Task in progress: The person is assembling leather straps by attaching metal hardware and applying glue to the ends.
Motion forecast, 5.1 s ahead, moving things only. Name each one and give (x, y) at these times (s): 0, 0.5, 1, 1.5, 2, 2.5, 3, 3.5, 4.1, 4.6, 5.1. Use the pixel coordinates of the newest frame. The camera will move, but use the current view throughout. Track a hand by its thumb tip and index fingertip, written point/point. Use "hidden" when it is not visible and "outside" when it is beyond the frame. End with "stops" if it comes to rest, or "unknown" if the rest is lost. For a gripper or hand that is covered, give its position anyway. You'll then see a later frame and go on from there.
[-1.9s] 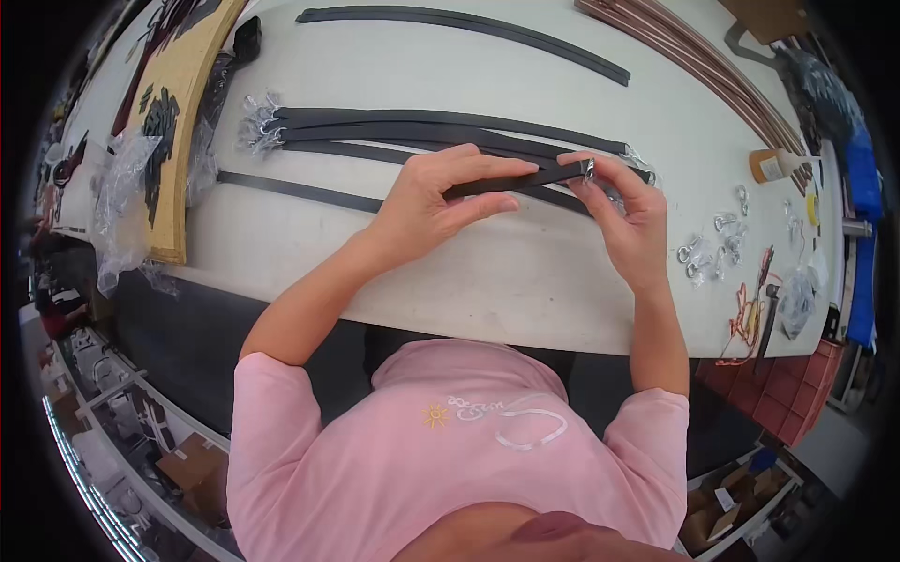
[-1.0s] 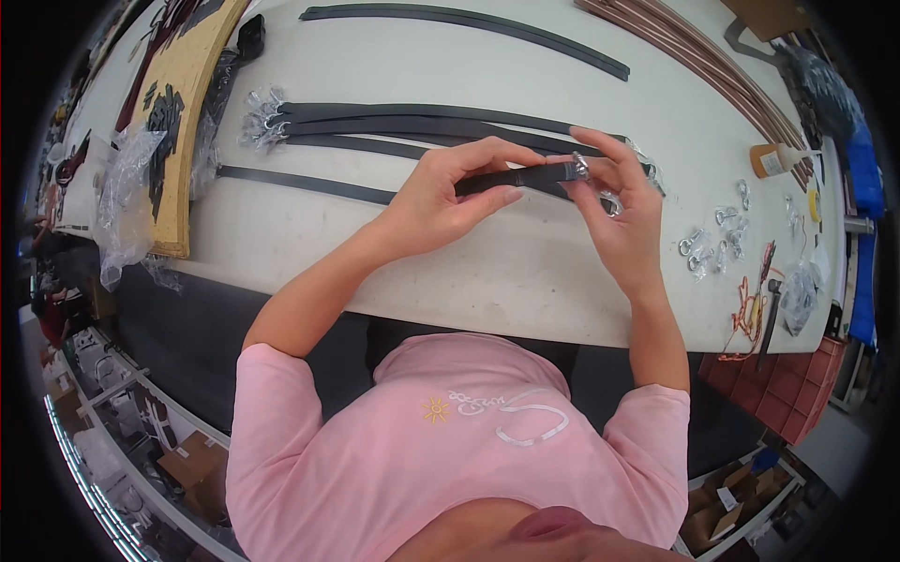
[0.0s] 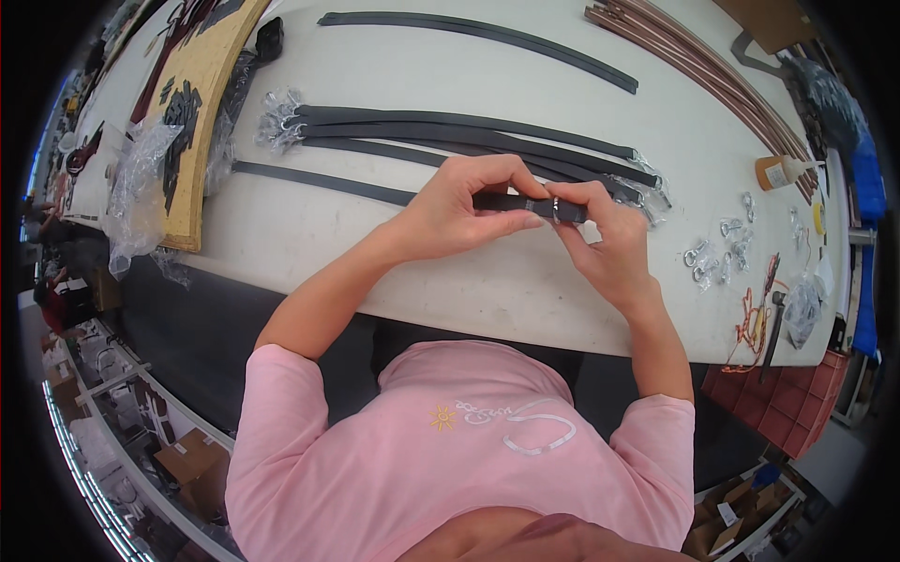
plastic-wrapped metal snap hook: (557, 211) (549, 211) (551, 235) (561, 251) (566, 237) (571, 238) (571, 238) (572, 234) stops
left hand: (527, 224)/(534, 199) (538, 222)/(548, 189) (539, 243)/(553, 212) (535, 246)/(547, 224) (509, 223)/(512, 200) (522, 226)/(531, 204) (521, 222)/(534, 198) (522, 223)/(529, 198) (528, 206)/(526, 208) stops
right hand: (561, 215)/(556, 188) (561, 202)/(569, 214) (555, 211)/(545, 209) (535, 230)/(539, 237) (544, 212)/(543, 220) (544, 215)/(540, 217) (545, 212)/(536, 218) (546, 207)/(538, 216) (553, 199)/(546, 216) (550, 203)/(546, 215) (548, 205)/(544, 215)

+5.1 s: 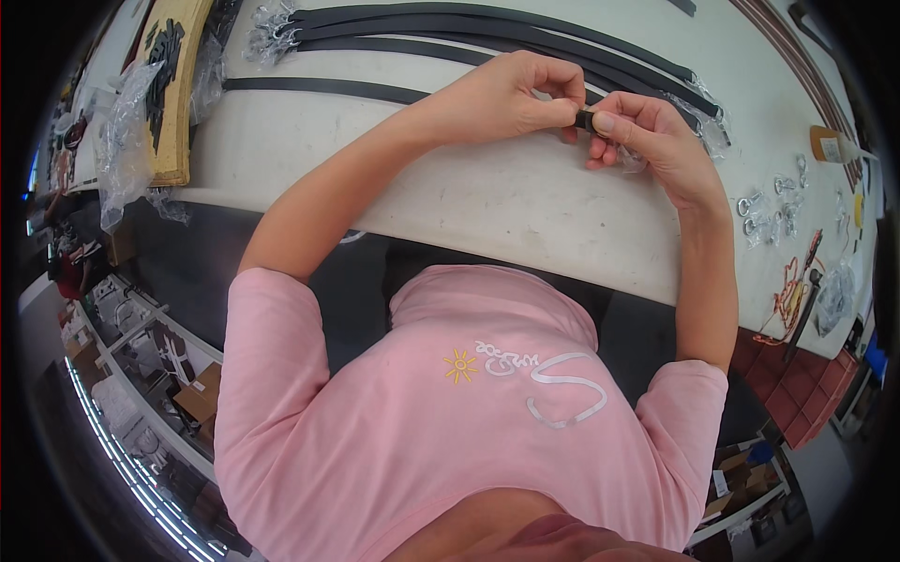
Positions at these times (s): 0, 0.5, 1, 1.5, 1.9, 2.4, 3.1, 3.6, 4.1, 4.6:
black leather strap: (401, 96) (403, 97) (403, 96) (402, 96) (398, 96) (366, 93) (374, 101) (373, 102) (394, 101) (397, 102)
left hand: (574, 112)/(569, 121) (572, 116)/(567, 124) (571, 122)/(561, 127) (570, 122)/(562, 130) (569, 108)/(559, 127) (575, 124)/(559, 138) (575, 131)/(558, 138) (570, 136)/(557, 139) (557, 136)/(553, 126) (560, 135)/(550, 131)

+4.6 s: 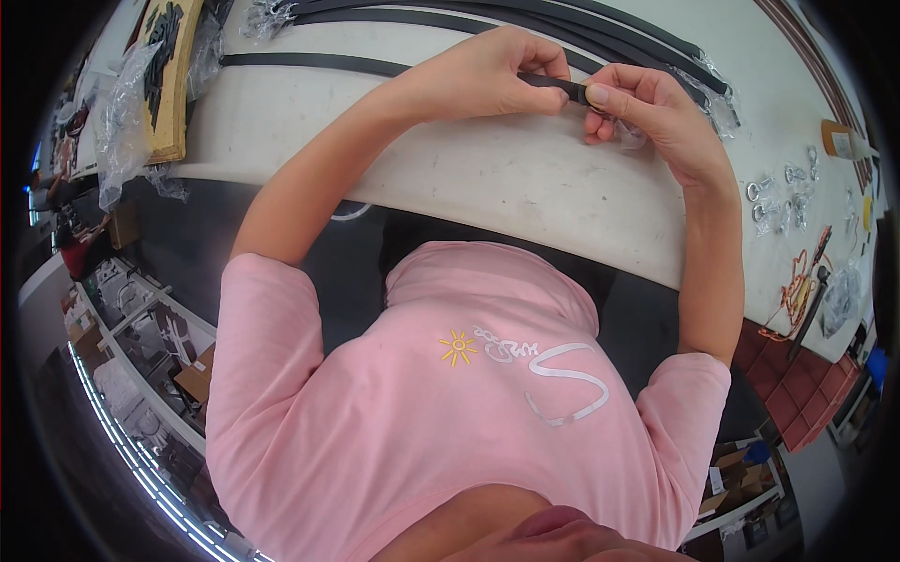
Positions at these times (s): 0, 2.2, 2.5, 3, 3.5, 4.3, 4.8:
black leather strap: (390, 69) (365, 69) (393, 73) (391, 73) (366, 71) (397, 64) (396, 65)
right hand: (590, 92)/(586, 107) (589, 93)/(583, 106) (584, 91)/(581, 105) (586, 88)/(582, 102) (587, 91)/(582, 103) (581, 96)/(575, 111) (575, 98)/(568, 106)

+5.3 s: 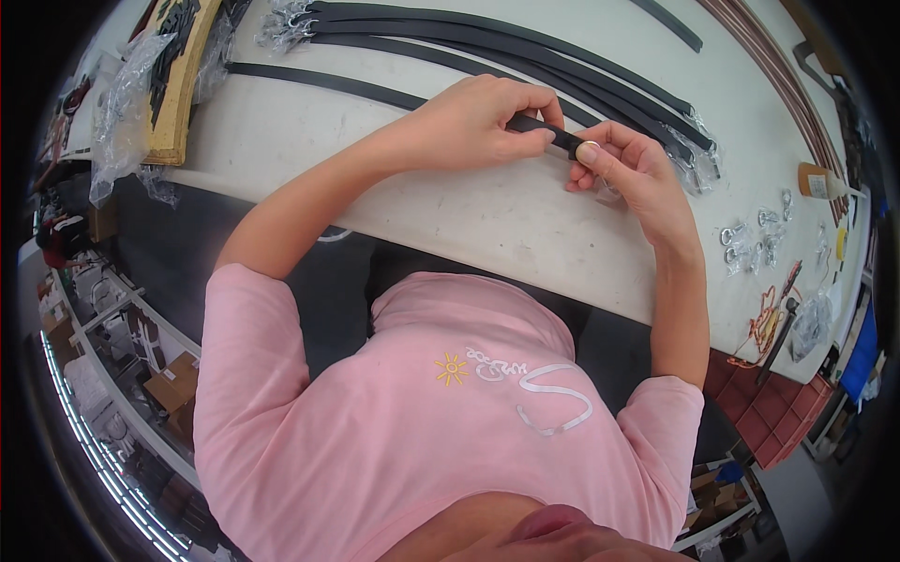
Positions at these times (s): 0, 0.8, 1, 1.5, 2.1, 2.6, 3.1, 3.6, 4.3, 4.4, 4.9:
black leather strap: (408, 101) (361, 92) (355, 92) (357, 93) (371, 99) (374, 99) (376, 100) (378, 100) (377, 99) (355, 91) (363, 95)
left hand: (543, 139)/(544, 130) (563, 147)/(553, 154) (565, 143)/(556, 153) (563, 145)/(554, 153) (564, 148)/(553, 154) (561, 151)/(553, 153) (557, 150)/(551, 156) (558, 157)/(551, 160) (555, 154)/(550, 160) (556, 148)/(550, 156) (554, 156)/(547, 160)

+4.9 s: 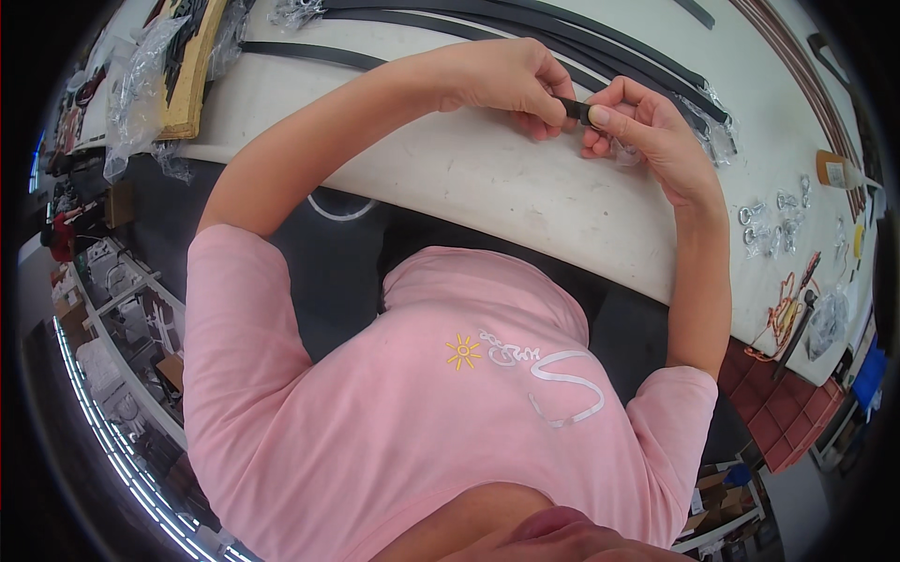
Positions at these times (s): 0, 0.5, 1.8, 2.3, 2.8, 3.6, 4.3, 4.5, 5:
black leather strap: (371, 63) (372, 63) (386, 65) (387, 66) (394, 67) stops

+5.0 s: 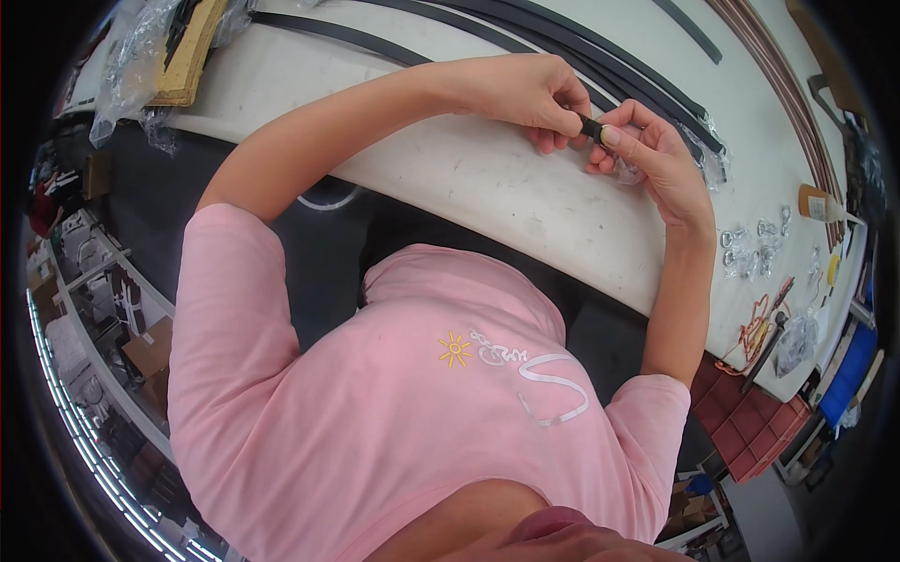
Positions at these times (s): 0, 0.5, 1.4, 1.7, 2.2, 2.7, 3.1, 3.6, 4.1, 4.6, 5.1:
plastic-wrapped metal snap hook: (626, 170) (625, 170) (622, 165) (630, 163) (627, 164) (628, 163) (627, 164) (625, 164) (628, 160) (630, 160) (616, 122)
left hand: (577, 130)/(571, 141) (577, 129)/(569, 141) (582, 116)/(574, 138) (578, 114)/(574, 134) (584, 121)/(573, 138) (584, 121)/(573, 137) (577, 136)/(573, 143) (578, 132)/(572, 140) (564, 135)/(561, 131) (573, 134)/(572, 131) (574, 121)/(581, 110)
right hand: (604, 131)/(603, 131) (603, 132)/(602, 132) (604, 132)/(602, 129) (612, 129)/(608, 129) (610, 129)/(603, 127) (608, 128)/(602, 128) (609, 130)/(603, 130) (609, 129)/(604, 131) (613, 127)/(609, 130) (616, 126)/(612, 129) (599, 130)/(601, 102)

